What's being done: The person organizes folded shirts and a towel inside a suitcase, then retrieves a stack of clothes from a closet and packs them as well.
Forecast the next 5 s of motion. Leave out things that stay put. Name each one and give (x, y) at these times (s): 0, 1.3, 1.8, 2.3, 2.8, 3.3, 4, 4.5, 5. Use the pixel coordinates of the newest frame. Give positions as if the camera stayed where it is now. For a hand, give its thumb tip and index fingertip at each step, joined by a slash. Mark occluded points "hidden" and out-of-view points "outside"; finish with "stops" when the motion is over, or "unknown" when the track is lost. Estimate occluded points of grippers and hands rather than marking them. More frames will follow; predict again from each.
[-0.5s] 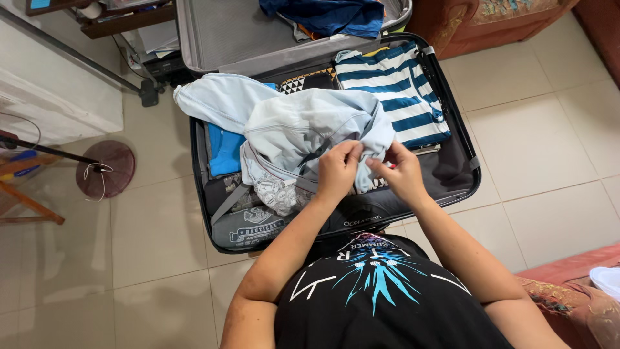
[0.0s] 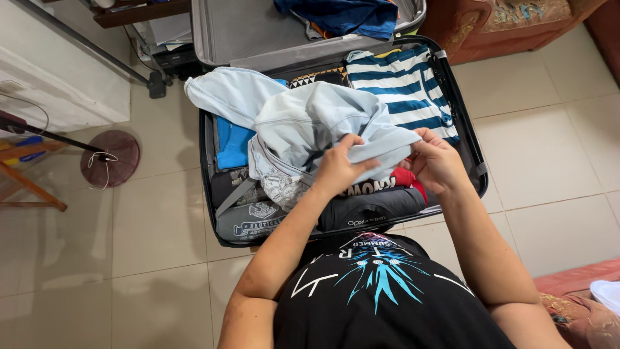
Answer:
pale blue hooded jacket: (312, 126) (312, 126) (312, 127) (325, 132) (327, 105) (342, 135) (361, 132) (345, 138) (366, 127)
left hand: (373, 163)/(359, 148) (355, 148)/(360, 146) (393, 179)/(381, 148) (307, 164)/(278, 127) (274, 135)/(265, 138) (276, 175)/(275, 155) (281, 126)/(262, 108) (347, 176)/(350, 180) (316, 182)/(322, 159)
right hand: (414, 139)/(410, 135) (417, 145)/(400, 146) (412, 155)/(408, 137) (406, 154)/(405, 121) (421, 72)/(418, 58) (392, 177)/(378, 164) (424, 119)/(439, 87) (360, 166)/(349, 151) (420, 72)/(401, 67)

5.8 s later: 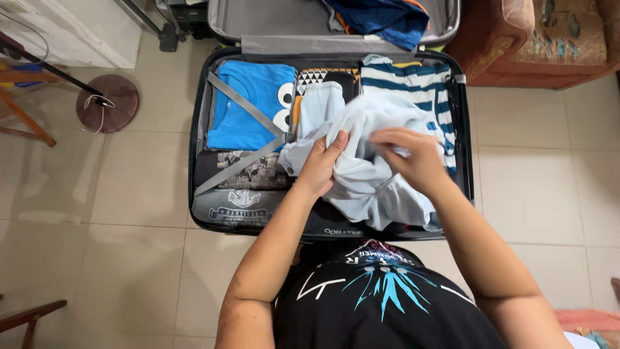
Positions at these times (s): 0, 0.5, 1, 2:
pale blue hooded jacket: (368, 155) (365, 151) (397, 150) (367, 159)
left hand: (343, 133)/(357, 132) (310, 124)/(326, 121) (288, 118)/(285, 118) (359, 149)/(368, 145)
right hand: (377, 150)/(376, 137) (397, 147)/(384, 142) (555, 104)/(525, 107) (437, 126)/(452, 118)

